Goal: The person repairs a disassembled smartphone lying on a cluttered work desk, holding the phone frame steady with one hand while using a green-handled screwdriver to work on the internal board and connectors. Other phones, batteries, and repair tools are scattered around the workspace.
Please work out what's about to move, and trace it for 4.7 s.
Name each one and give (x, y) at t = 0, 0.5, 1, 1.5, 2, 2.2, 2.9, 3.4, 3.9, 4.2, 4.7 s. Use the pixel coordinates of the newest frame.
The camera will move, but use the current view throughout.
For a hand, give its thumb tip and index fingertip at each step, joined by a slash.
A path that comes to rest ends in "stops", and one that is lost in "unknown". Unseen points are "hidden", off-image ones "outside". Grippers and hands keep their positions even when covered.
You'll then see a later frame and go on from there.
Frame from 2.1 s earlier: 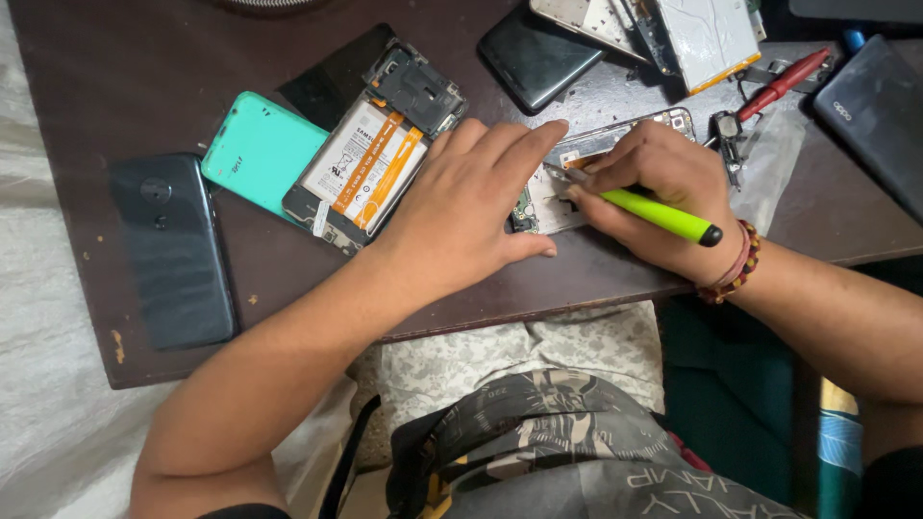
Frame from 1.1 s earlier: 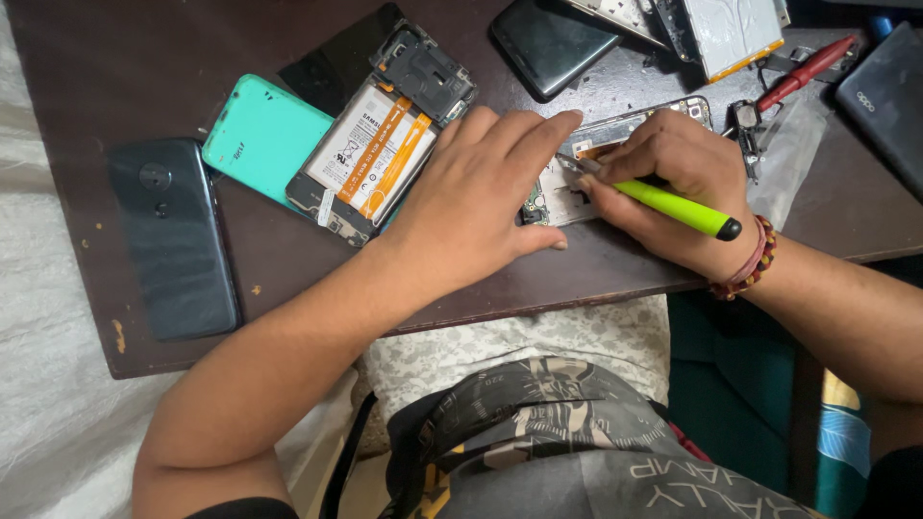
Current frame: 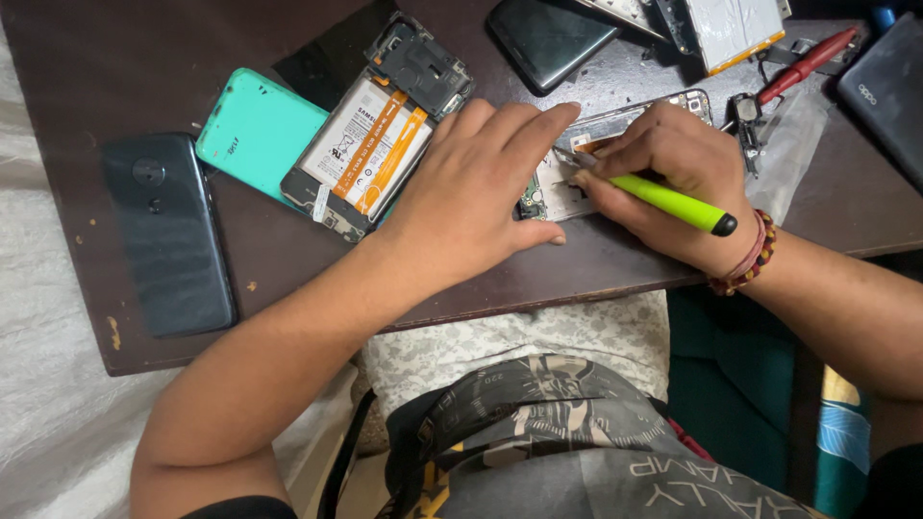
green-handled precision tool: (652, 193) (652, 194) (646, 191) (670, 194) (680, 190) (682, 188) (684, 183) (688, 169) (685, 175) (683, 173) (674, 175)
disassembled silver phone frame: (606, 153) (603, 154) (602, 154) (601, 156) (612, 149) (614, 148) (605, 153) (609, 135) (613, 131) (610, 136) (603, 135)
left hand: (555, 241)/(571, 101) (554, 240)/(569, 103) (552, 241)/(566, 106) (552, 242)/(566, 108) (552, 178)/(565, 155) (541, 171)/(562, 153) (538, 164)/(538, 152) (540, 156)/(541, 141) (564, 189)/(562, 119) (564, 223)/(562, 101) (558, 225)/(556, 102)
right hand: (588, 184)/(611, 171) (588, 181)/(613, 172) (581, 178)/(606, 171) (595, 177)/(628, 173) (599, 187)/(632, 168) (600, 184)/(633, 165) (606, 175)/(633, 158) (609, 172)/(639, 154) (607, 171)/(635, 156) (604, 172)/(634, 159) (596, 176)/(624, 160)

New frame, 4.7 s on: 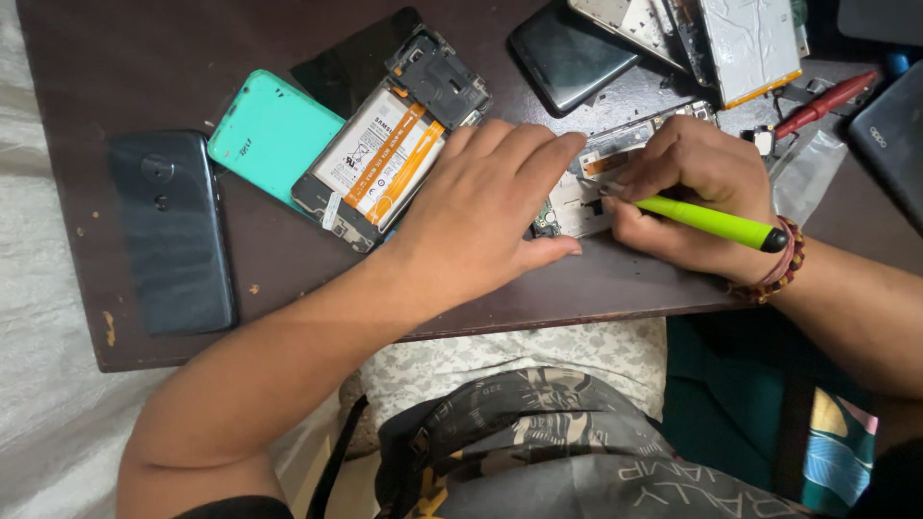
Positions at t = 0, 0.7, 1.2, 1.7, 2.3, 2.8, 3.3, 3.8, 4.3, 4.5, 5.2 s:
green-handled precision tool: (689, 215) (675, 218) (680, 218) (681, 218) (675, 214) (676, 220) (667, 218) (682, 221) (671, 218) stops
right hand: (610, 209)/(639, 197) (608, 213)/(631, 201) (607, 209)/(636, 200) (605, 209)/(634, 200) (605, 205)/(632, 198) (603, 210)/(631, 203) (598, 210)/(621, 200) (606, 212)/(637, 202) (603, 209)/(629, 199) stops

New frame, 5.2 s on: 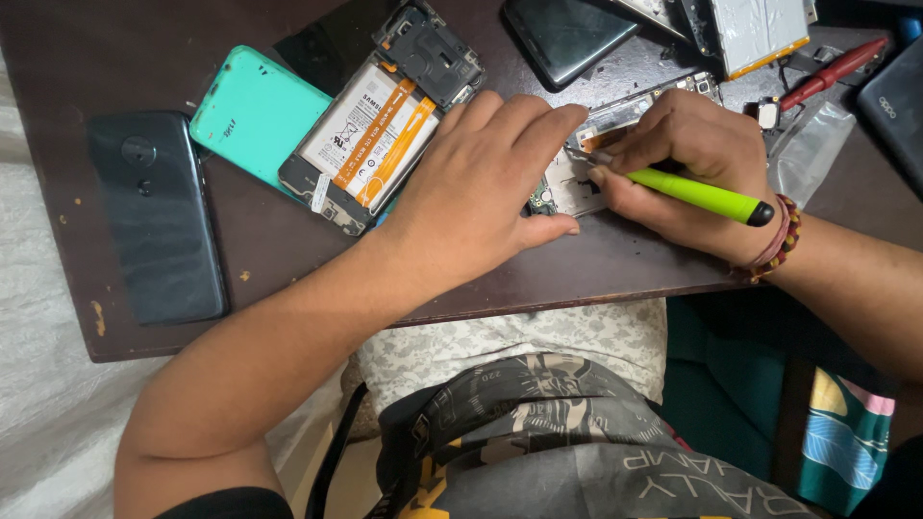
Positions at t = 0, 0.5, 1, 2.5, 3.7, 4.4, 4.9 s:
green-handled precision tool: (676, 187) (675, 189) (684, 186) (680, 190) (672, 185) (682, 185) (699, 188)
left hand: (568, 234)/(576, 107) (568, 233)/(580, 107) (569, 232)/(577, 105) (566, 232)/(574, 109) (568, 233)/(576, 108) (568, 234)/(575, 108) (572, 203)/(579, 109)

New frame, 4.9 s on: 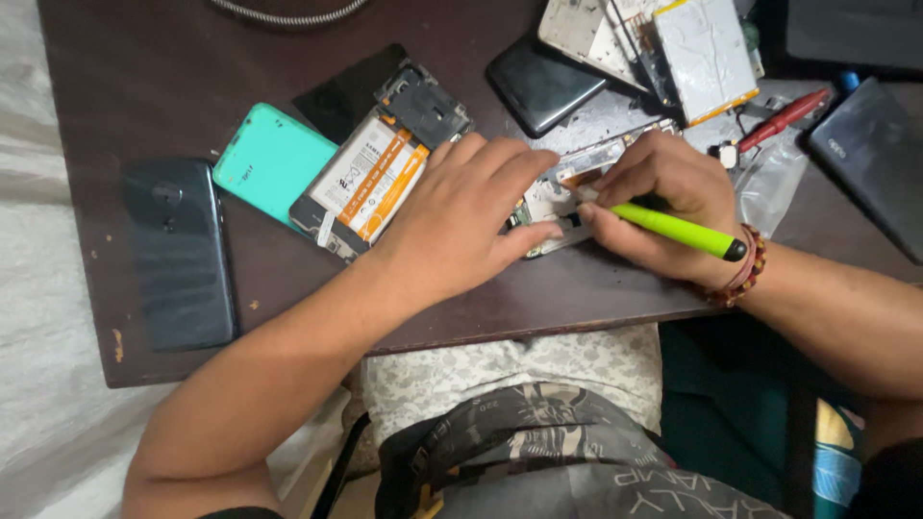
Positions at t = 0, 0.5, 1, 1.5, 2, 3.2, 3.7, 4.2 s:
green-handled precision tool: (660, 223) (678, 222) (659, 210) (647, 209) (638, 219) stops
left hand: (548, 239)/(549, 157) (543, 212)/(551, 162) (547, 254)/(547, 137) (537, 274)/(547, 138) (537, 274)/(547, 141) (533, 277)/(542, 146) stops
right hand: (586, 211)/(613, 202) (598, 212)/(623, 201) (588, 210)/(609, 196) (578, 207)/(597, 195) stops

